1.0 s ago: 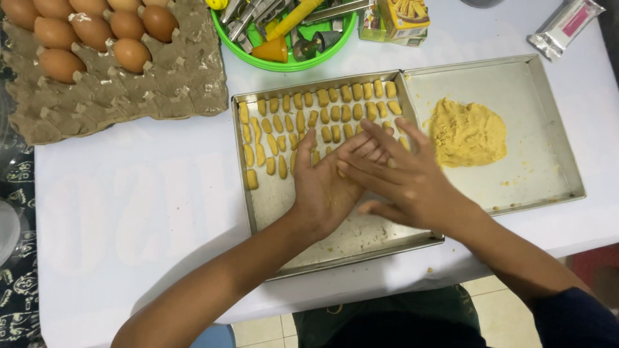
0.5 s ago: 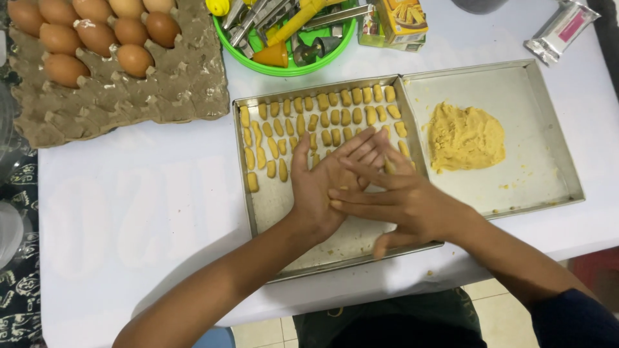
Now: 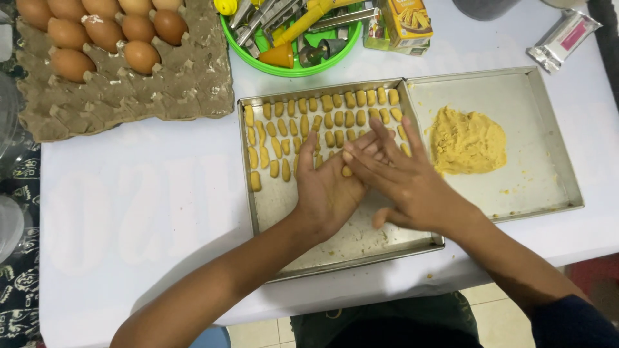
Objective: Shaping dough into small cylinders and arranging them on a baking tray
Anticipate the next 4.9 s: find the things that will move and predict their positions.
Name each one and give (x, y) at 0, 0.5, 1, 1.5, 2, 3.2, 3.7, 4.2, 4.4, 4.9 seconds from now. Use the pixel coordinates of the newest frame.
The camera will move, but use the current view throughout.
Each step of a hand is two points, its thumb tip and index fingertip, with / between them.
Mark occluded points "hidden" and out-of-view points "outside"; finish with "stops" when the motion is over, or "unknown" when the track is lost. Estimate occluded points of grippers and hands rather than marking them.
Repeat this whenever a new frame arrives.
small yellow dough cylinder: (347, 170) hidden hidden hidden (339, 186) (353, 178) (339, 184) stops
left hand: (314, 130)/(378, 132) (307, 130)/(369, 125) (307, 132)/(366, 126) (305, 132)/(365, 126) (310, 132)/(369, 127) (394, 287)/(417, 307) (390, 281)/(425, 298) (388, 275)/(426, 286) (390, 275)/(426, 287) (391, 265)/(431, 272)
right hand: (373, 229)/(346, 156) (366, 235)/(338, 175) (376, 253)/(333, 180) (395, 272)/(330, 194) (354, 197)/(349, 164) (361, 175)/(350, 162) (342, 186)/(339, 176) (348, 189)/(343, 175) (345, 195)/(341, 178) (344, 192)/(339, 178)

